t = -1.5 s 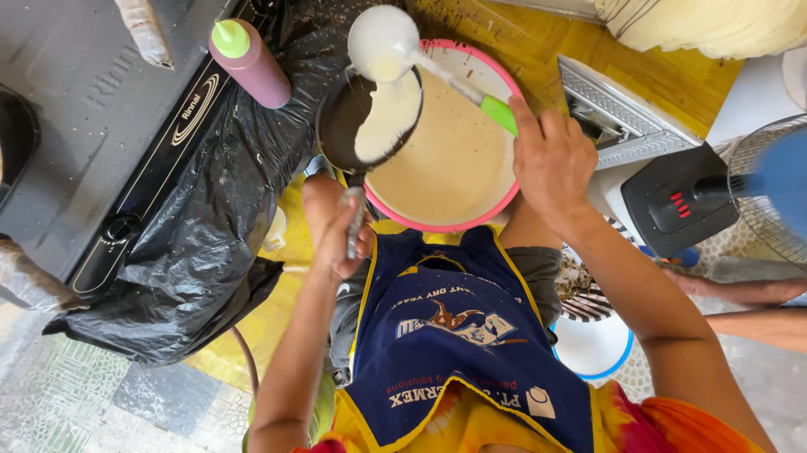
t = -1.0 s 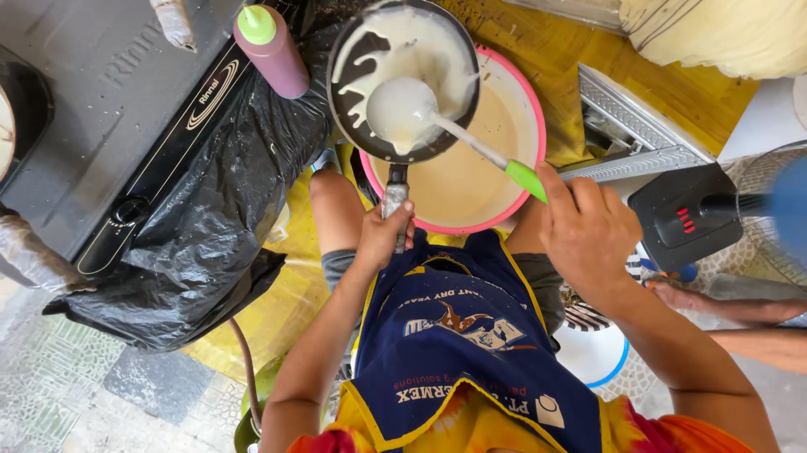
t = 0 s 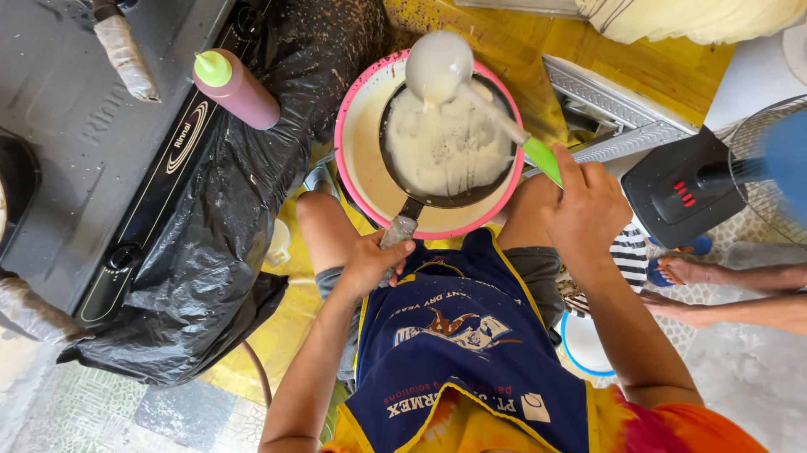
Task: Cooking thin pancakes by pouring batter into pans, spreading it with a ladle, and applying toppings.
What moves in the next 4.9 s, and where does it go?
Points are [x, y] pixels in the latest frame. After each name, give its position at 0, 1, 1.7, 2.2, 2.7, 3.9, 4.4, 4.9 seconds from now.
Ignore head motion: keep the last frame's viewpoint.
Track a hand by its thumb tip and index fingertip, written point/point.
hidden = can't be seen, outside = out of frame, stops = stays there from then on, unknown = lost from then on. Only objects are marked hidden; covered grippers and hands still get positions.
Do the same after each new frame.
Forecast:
ladle with green handle: [477, 98] [489, 190] [476, 208] [490, 212] [504, 216] stops
frying pan with wrapped handle: [448, 141] [445, 150] [409, 118] [359, 67] outside [142, 56] stops
frying pan with wrapped handle: [121, 48] [121, 48] [121, 48] outside outside outside [131, 50] [20, 275]
left hand: [413, 243]/[404, 251] [372, 234]/[341, 241] [379, 219]/[365, 218] [339, 184]/[341, 207] [107, 16]/[140, 46] [224, 190]/[227, 217] [367, 189]/[328, 163] [235, 315]/[234, 314]
right hand: [566, 176]/[558, 149] [529, 214]/[534, 207] [459, 212]/[467, 195] [54, 18]/[58, 28] outside outside [343, 147]/[327, 179] [241, 137]/[271, 67]

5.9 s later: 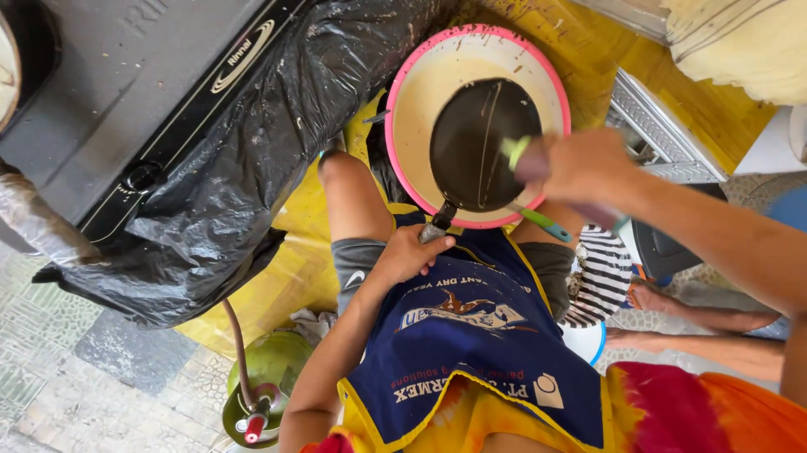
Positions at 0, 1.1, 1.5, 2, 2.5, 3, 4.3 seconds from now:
ladle with green handle: [540, 220] [540, 220] [533, 214] [525, 206] [591, 157] [531, 124] [539, 127]
squeeze bottle with green cap: [561, 176] [493, 95] [343, 5] [338, 17] stops
frying pan with wrapped handle: [485, 145] [402, 88] [177, 79] [417, 103] [464, 112] [487, 100] [526, 143]
left hand: [454, 239]/[437, 250] [405, 216]/[390, 229] [331, 239]/[320, 253] [410, 233]/[390, 248] [415, 200]/[384, 204] [437, 168]/[428, 189] [484, 202]/[466, 213]
right hand: [525, 195]/[553, 156] [460, 102]/[473, 55] [315, 33]/outside [542, 203]/[542, 208] [652, 182]/[657, 187] [614, 186]/[610, 159] [592, 198]/[600, 173]

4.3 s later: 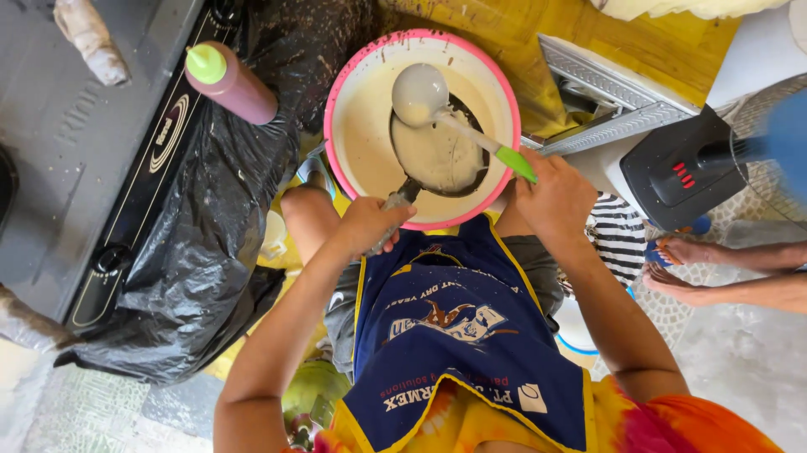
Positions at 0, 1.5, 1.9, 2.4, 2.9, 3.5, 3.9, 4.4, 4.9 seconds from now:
ladle with green handle: [454, 123] [517, 89] [480, 180] [481, 201] [487, 203] [494, 205] stops
frying pan with wrapped handle: [436, 145] [425, 124] [411, 133] [420, 129] [412, 132] [37, 168] outside outside outside
frying pan with wrapped handle: [28, 320] [28, 320] [28, 320] [28, 320] [28, 320] outside [177, 36] outside outside
thin pancake with chocolate lines: outside outside outside outside outside [111, 114] [239, 27] hidden hidden
left hand: [412, 212]/[400, 225] [405, 218]/[394, 234] [340, 215]/[335, 224] [353, 218]/[347, 226] [373, 228]/[372, 218] [104, 285]/[128, 295] [14, 280]/[51, 277] unknown
right hand: [522, 180]/[522, 153] [566, 156]/[579, 134] [514, 206]/[508, 199] [484, 222]/[481, 204] [217, 270]/[208, 258] outside [373, 141]/[334, 140] outside outside

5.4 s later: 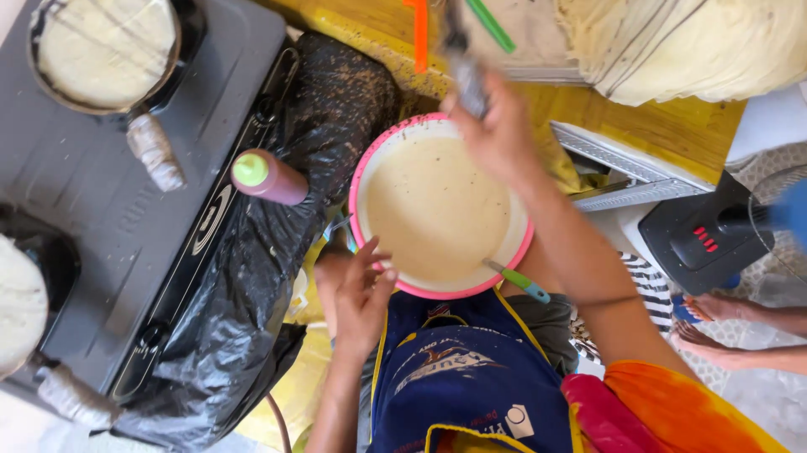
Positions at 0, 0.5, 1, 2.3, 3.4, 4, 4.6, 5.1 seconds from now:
ladle with green handle: [517, 279] [517, 279] [517, 279] [517, 279] [536, 217] [449, 212] [426, 201] [465, 203]
squeeze bottle with green cap: [269, 177] [269, 177] [348, 205] [290, 183] [256, 185] stops
frying pan with wrapped handle: [462, 57] [142, 308] [314, 258] [154, 309] [410, 204] [401, 183] [381, 172] [443, 213]
left hand: [390, 272]/[371, 241] [284, 394]/[272, 388] [327, 370]/[335, 395] [268, 423]/[279, 433] [381, 307]/[359, 320] [379, 269]/[383, 288] [400, 283]/[412, 293] [415, 271]/[413, 291]
right hand: [453, 104]/[465, 84] [284, 272]/[296, 254] [324, 228]/[346, 182] [281, 206]/[287, 148] [595, 233]/[600, 234] [545, 253]/[532, 233] [526, 247]/[509, 229] [531, 253]/[532, 229]

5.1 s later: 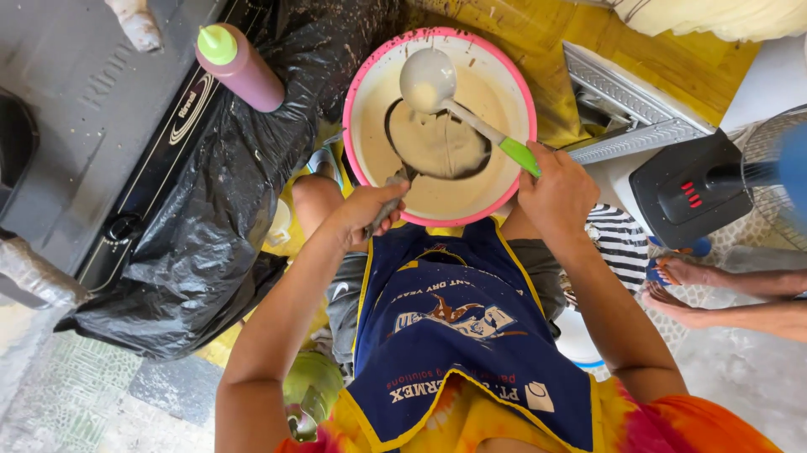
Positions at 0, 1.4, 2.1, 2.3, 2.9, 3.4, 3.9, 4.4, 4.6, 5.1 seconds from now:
ladle with green handle: [464, 113] [514, 84] [507, 99] [496, 91] [498, 167] [488, 203] [507, 211] stops
frying pan with wrapped handle: [135, 23] [135, 23] [135, 23] [135, 23] [135, 23] [135, 23] [135, 23] outside outside outside
frying pan with wrapped handle: [438, 138] [460, 122] [457, 129] [460, 131] [426, 123] [435, 130] [421, 108] outside outside outside
left hand: [405, 185]/[402, 208] [418, 217]/[416, 234] [417, 221]/[415, 238] [419, 224]/[416, 240] [372, 222]/[350, 228] [379, 212]/[359, 214] [395, 210]/[387, 213] [281, 84]/[289, 117] outside/[171, 26] outside/[140, 1]
right hand: [526, 172]/[530, 146] [571, 169]/[583, 149] [566, 173]/[577, 151] [554, 168]/[565, 145] [542, 202]/[548, 193] [504, 220]/[500, 205] [331, 184]/[317, 159] outside outside [583, 73]/[541, 69]

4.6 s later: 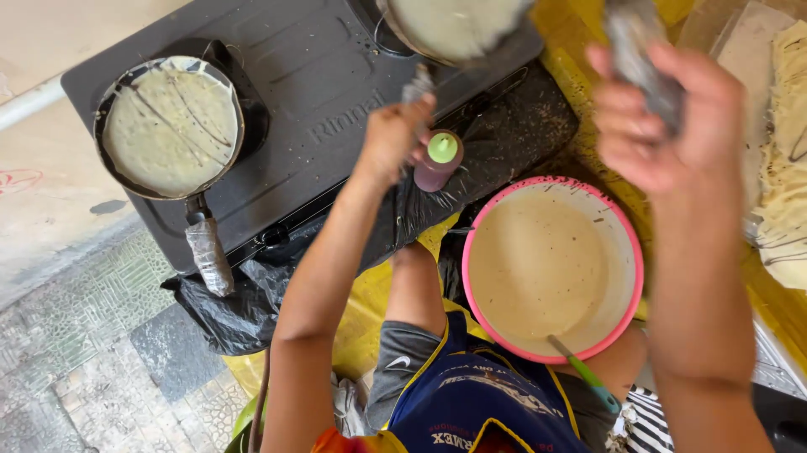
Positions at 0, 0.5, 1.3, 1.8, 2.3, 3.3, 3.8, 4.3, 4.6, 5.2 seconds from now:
squeeze bottle with green cap: [438, 160] [438, 160] [438, 160] [448, 150] [458, 139] [624, 357] [492, 145] stops
frying pan with wrapped handle: [641, 50] [721, 183] outside [442, 124] [364, 215] [533, 260] [355, 192] [528, 197] [597, 241] [585, 259]
frying pan with wrapped handle: [454, 19] outside stops
left hand: [431, 100]/[429, 127] [372, 72]/[402, 87] [464, 297]/[466, 326] [540, 312]/[524, 273] [375, 343]/[366, 358] [481, 348]/[468, 363] [384, 342]/[376, 351] [469, 327]/[448, 323] [503, 349]/[481, 339] [510, 354]/[490, 366]
right hand: [643, 60]/[591, 70] [754, 324]/[703, 290] outside [516, 268]/[479, 278] [436, 161]/[468, 129] [584, 340]/[605, 310] [470, 154]/[517, 126] [517, 256]/[535, 233] [670, 360]/[684, 355] [611, 378]/[629, 364]

